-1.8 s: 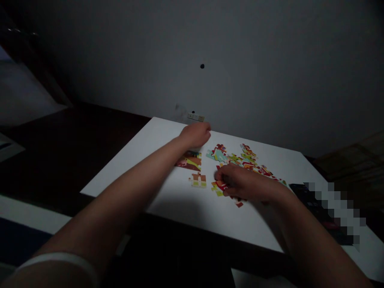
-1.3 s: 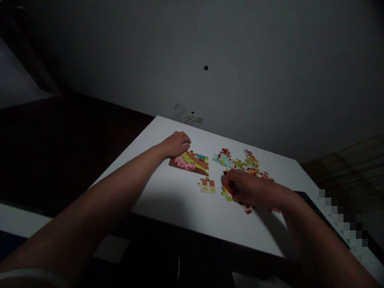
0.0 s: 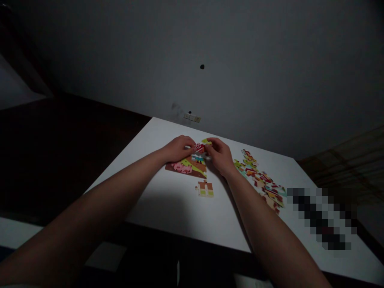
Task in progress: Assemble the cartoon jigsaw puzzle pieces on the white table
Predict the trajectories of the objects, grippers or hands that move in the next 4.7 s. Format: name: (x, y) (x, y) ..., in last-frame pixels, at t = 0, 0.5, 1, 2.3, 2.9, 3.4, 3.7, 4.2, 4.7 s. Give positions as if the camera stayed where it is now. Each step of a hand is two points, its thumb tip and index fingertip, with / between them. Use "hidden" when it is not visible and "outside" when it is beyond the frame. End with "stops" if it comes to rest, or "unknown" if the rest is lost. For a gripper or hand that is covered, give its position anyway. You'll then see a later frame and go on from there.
red and lime-green puzzle piece: (202, 146) (202, 147) (203, 145) (195, 141) stops
left hand: (197, 150)/(197, 153) (193, 146)/(194, 145) (199, 157)/(204, 149) (190, 149)/(190, 140) (193, 150)/(193, 144) (192, 151)/(191, 144) (192, 150)/(191, 144) (205, 169)/(206, 159) (224, 172)/(226, 160)
right hand: (204, 144)/(205, 141) (207, 146)/(207, 145) (206, 144)/(208, 146) (261, 127)/(247, 127) (261, 173)/(259, 172) (259, 178)/(257, 173) (260, 175)/(257, 169) (245, 176)/(238, 169) (263, 173)/(258, 168)

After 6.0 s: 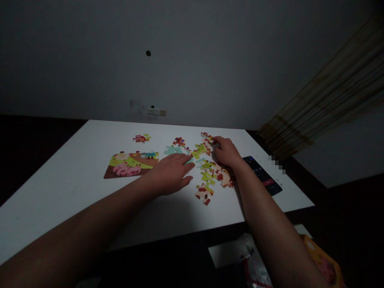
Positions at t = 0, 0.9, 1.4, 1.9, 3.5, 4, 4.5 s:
pale blue puzzle piece with white marking: (200, 162) (201, 165) (198, 169) (196, 173) stops
left hand: (190, 178)/(198, 168) (190, 180)/(196, 176) (196, 189)/(203, 188) (185, 167)/(184, 152) (187, 169)/(189, 167) stops

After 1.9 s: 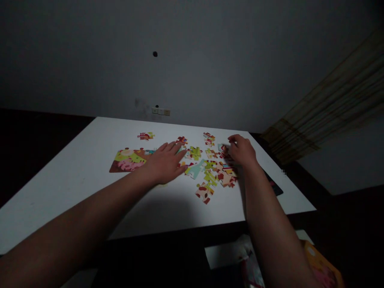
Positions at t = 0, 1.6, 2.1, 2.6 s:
left hand: (187, 165)/(186, 151) (188, 167)/(190, 166) stops
right hand: (232, 145)/(226, 141) (224, 144)/(218, 142) (222, 147)/(216, 145) (217, 148)/(212, 146)

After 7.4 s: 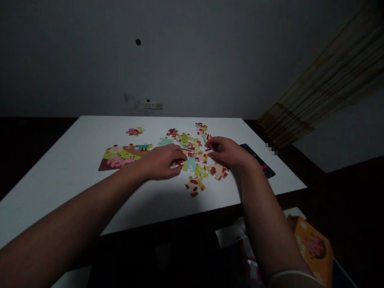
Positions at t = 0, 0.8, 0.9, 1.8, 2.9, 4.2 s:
pale blue and red-orange puzzle piece: hidden (206, 141) (205, 141) (204, 139) (221, 139) (222, 145)
left hand: (180, 166)/(188, 163) (162, 129)/(169, 135) (170, 137)/(175, 144) (190, 179)/(182, 182) (187, 171)/(180, 176) (193, 178)/(195, 167)

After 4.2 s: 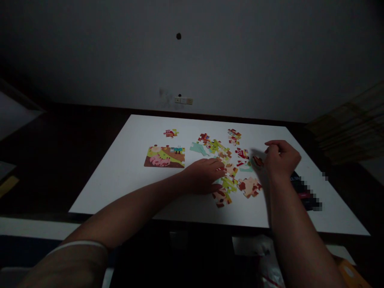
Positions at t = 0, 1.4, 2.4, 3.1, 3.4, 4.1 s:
pale blue puzzle piece with white marking: hidden (212, 164) (212, 165) (209, 167) (210, 167) (207, 181)
left hand: (220, 188)/(223, 177) (205, 152)/(211, 152) (211, 168)/(217, 163) (212, 169)/(217, 160) (212, 170)/(217, 163) (213, 160)/(216, 160)
right hand: (272, 149)/(265, 144) (267, 147)/(260, 145) (265, 147)/(258, 145) (264, 147)/(257, 145) (254, 148)/(249, 148) (235, 159)/(236, 160)

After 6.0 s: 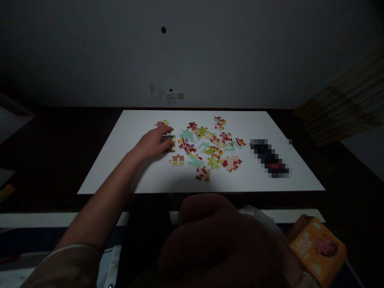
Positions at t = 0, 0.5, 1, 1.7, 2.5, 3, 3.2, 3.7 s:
pale blue puzzle piece with green edge: (203, 147) (203, 147) (203, 147) (203, 147) (202, 144) (196, 136) (193, 133) (192, 133)
left hand: (171, 139)/(174, 131) (166, 160)/(168, 148) (174, 145)/(171, 144) (186, 138)/(182, 129) (187, 139)/(187, 129) (184, 138)/(188, 129) (178, 140)/(187, 131) (180, 141)/(187, 129)

